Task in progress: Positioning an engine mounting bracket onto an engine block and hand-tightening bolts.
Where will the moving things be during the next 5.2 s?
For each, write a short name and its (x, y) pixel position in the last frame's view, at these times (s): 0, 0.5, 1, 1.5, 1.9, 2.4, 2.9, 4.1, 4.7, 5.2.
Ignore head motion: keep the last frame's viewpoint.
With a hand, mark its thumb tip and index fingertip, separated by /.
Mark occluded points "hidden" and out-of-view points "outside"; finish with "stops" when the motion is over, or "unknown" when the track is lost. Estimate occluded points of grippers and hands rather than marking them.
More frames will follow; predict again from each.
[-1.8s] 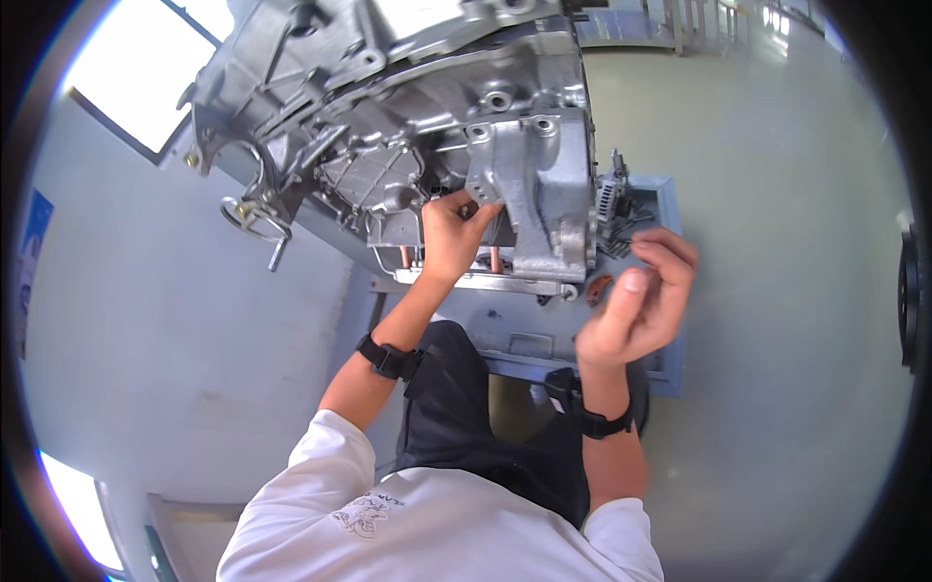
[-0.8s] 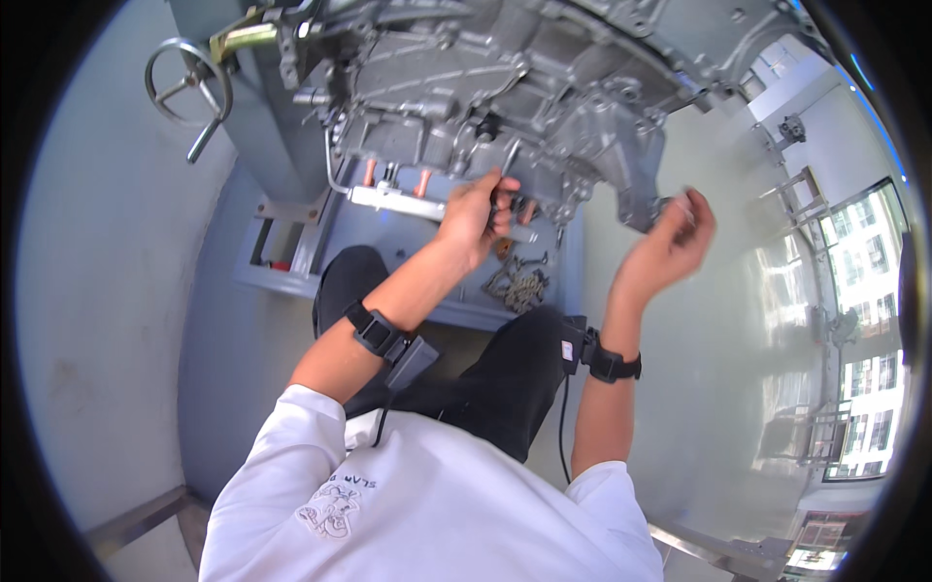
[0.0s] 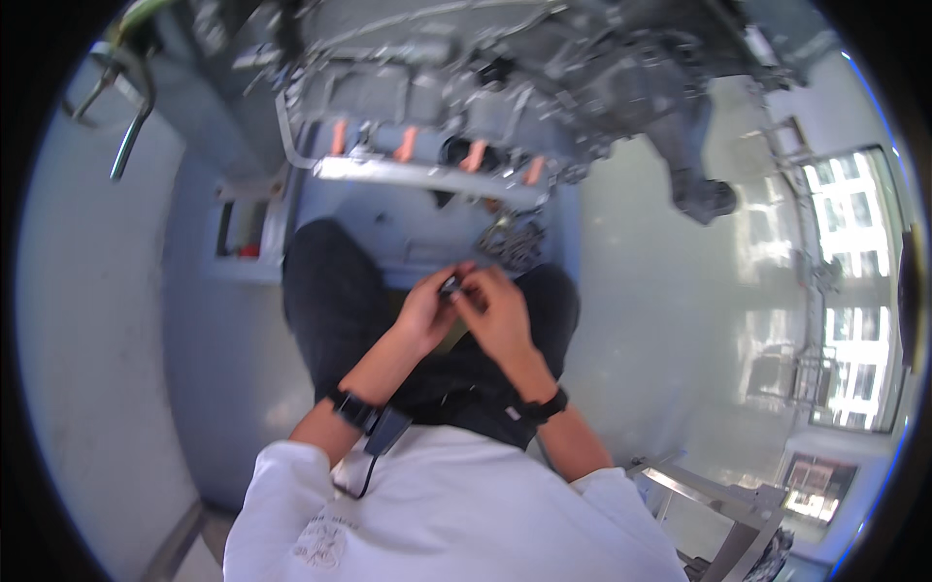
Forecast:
handful of steel bolts: (450, 285) hidden hidden hidden hidden hidden (428, 303) hidden hidden hidden
steel flange bolt: hidden (773, 190) (699, 110) (694, 99) (700, 103) (701, 97) (709, 92) stops
left hand: (449, 270)/(469, 270) (434, 284)/(427, 296) (429, 288)/(423, 299) (430, 288)/(424, 302) (431, 287)/(425, 301) (431, 286)/(427, 300) (432, 286)/(428, 300) (603, 105)/(578, 105) (564, 101)/(560, 136) (555, 205)/(581, 232)
right hand: (459, 300)/(469, 290) (761, 205)/(772, 194) (713, 119)/(709, 106) (705, 114)/(702, 102) (708, 118)/(716, 110) (709, 110)/(717, 123) (707, 107)/(720, 114) (667, 156)/(669, 147) (705, 188)/(739, 172) (570, 260)/(575, 244)

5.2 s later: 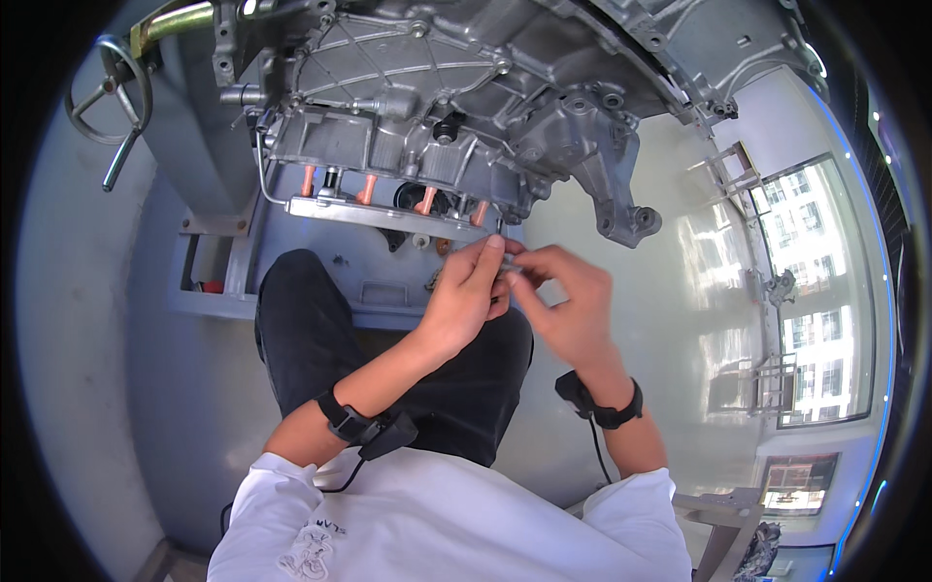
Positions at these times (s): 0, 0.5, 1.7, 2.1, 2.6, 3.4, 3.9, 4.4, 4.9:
handful of steel bolts: hidden hidden (394, 321) (396, 322) (394, 322) (399, 333) (427, 296) hidden hidden
steel flange bolt: (508, 268) hidden (592, 114) (589, 114) (588, 111) (582, 108) (591, 106) stops
steel flange bolt: hidden hidden hidden hidden hidden hidden (436, 309) (570, 181) (580, 174)
left hand: (497, 239)/(522, 262) (418, 290)/(423, 301) (405, 326)/(401, 327) (405, 326)/(400, 326) (404, 325)/(400, 327) (406, 324)/(414, 314) (422, 301)/(444, 269) (380, 335)/(391, 320) (385, 332)/(396, 321)
right hand: (512, 285)/(515, 271) (596, 158)/(606, 150) (596, 119)/(608, 112) (600, 122)/(602, 113) (596, 117)/(617, 126) (586, 110)/(615, 120) (441, 314)/(435, 301) (567, 192)/(578, 191) (584, 169)/(586, 171)

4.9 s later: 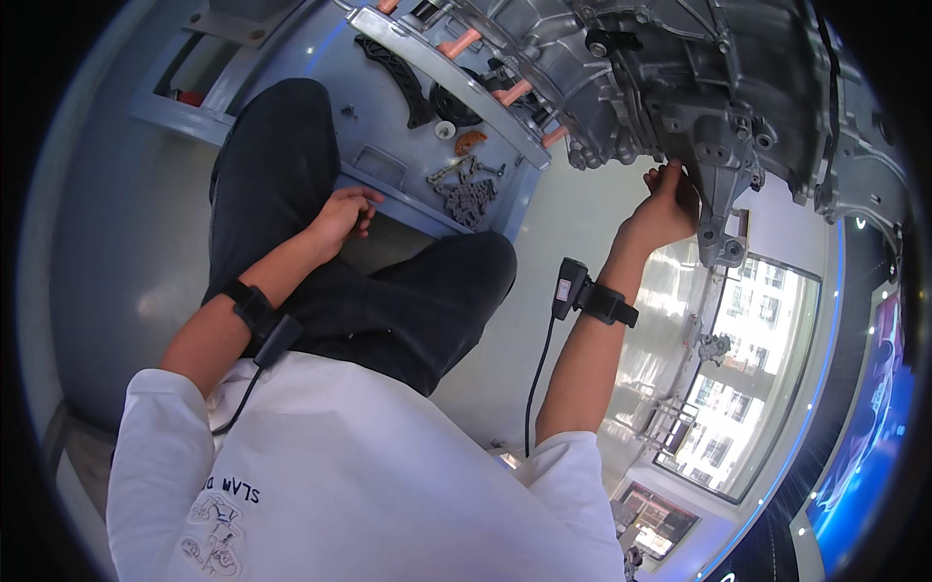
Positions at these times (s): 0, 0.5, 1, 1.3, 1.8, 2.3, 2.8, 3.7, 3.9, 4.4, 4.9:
steel flange bolt: hidden hidden hidden hidden hidden hidden (450, 196) (540, 168) (530, 170) (625, 131) (637, 115)
left hand: (367, 210)/(383, 203) (368, 208)/(381, 205) (369, 206)/(382, 204) (370, 207)/(382, 204) (370, 208)/(383, 204) (372, 209)/(380, 200) (441, 201)/(443, 188) (538, 156)/(538, 167) (537, 149)/(531, 166) (456, 149)/(462, 164) (386, 210)/(386, 212)
right hand: (674, 162)/(670, 164) (677, 168)/(671, 166) (688, 173)/(673, 165) (684, 176)/(673, 167) (685, 173)/(673, 168) (682, 174)/(672, 166) (680, 172)/(672, 161) (670, 162)/(636, 158) (524, 179)/(542, 161) (614, 144)/(616, 148) (651, 119)/(634, 121)

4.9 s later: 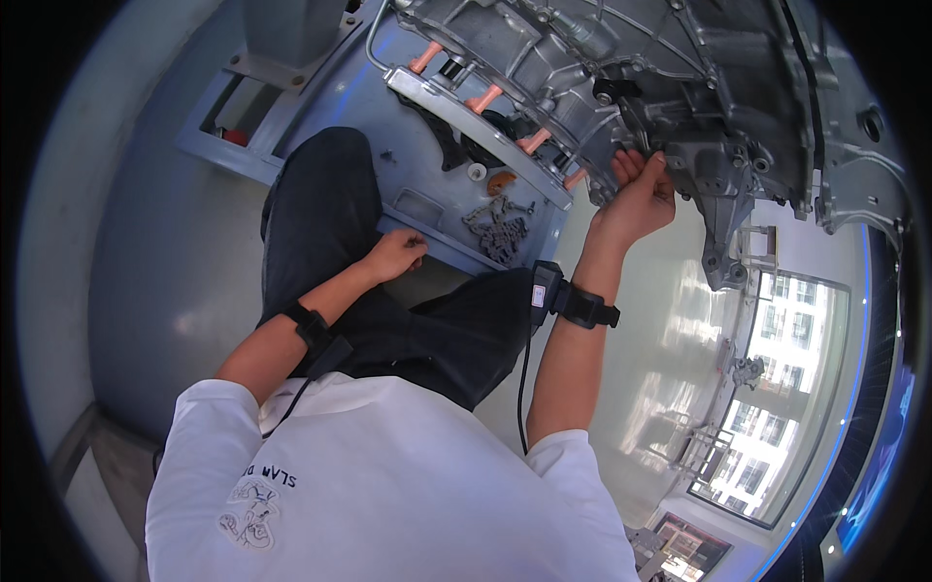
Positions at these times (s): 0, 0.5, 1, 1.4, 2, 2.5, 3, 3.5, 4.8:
steel flange bolt: (648, 154) (656, 150) (657, 160) (655, 155) (650, 155) (651, 153) (638, 176) hidden hidden
right hand: (661, 157)/(646, 159) (667, 159)/(668, 158) (667, 166)/(656, 161) (662, 162)/(654, 157) (659, 162)/(649, 154) (658, 161)/(651, 154) (644, 192)/(627, 180) (759, 230)/(763, 213) (746, 200)/(747, 209)

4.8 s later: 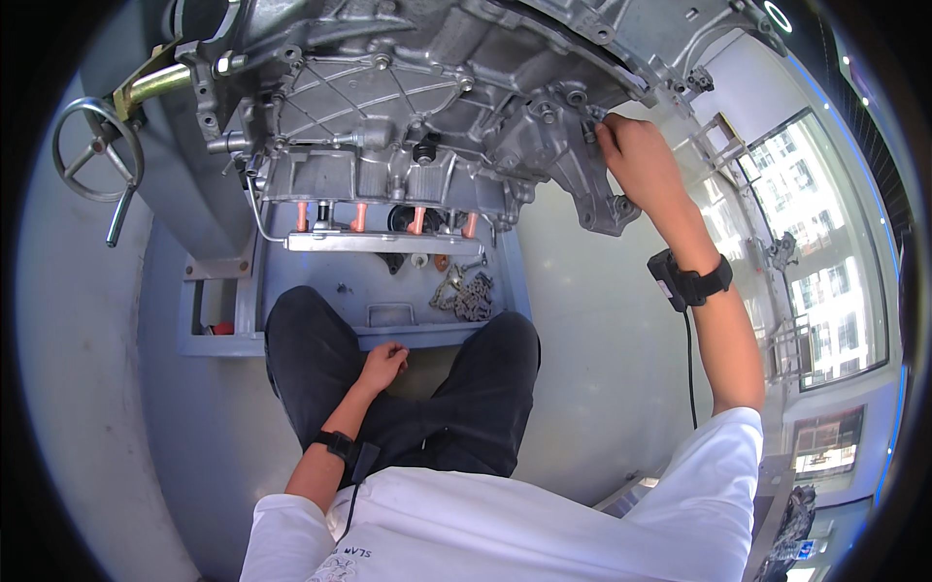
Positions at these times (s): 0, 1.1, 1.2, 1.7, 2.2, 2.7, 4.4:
steel flange bolt: (599, 128) (589, 126) (588, 125) (584, 119) (581, 124) (575, 118) hidden
left hand: (407, 352)/(408, 355) (578, 143)/(581, 127) (577, 143)/(575, 130) (575, 129)/(566, 124) (574, 134)/(562, 125) (572, 126)/(562, 119) (457, 382)/(471, 348)
right hand: (602, 131)/(613, 136) (592, 140)/(599, 135) (591, 142)/(596, 139) (585, 139)/(586, 133) (586, 141)/(584, 138) (582, 138)/(582, 135) outside

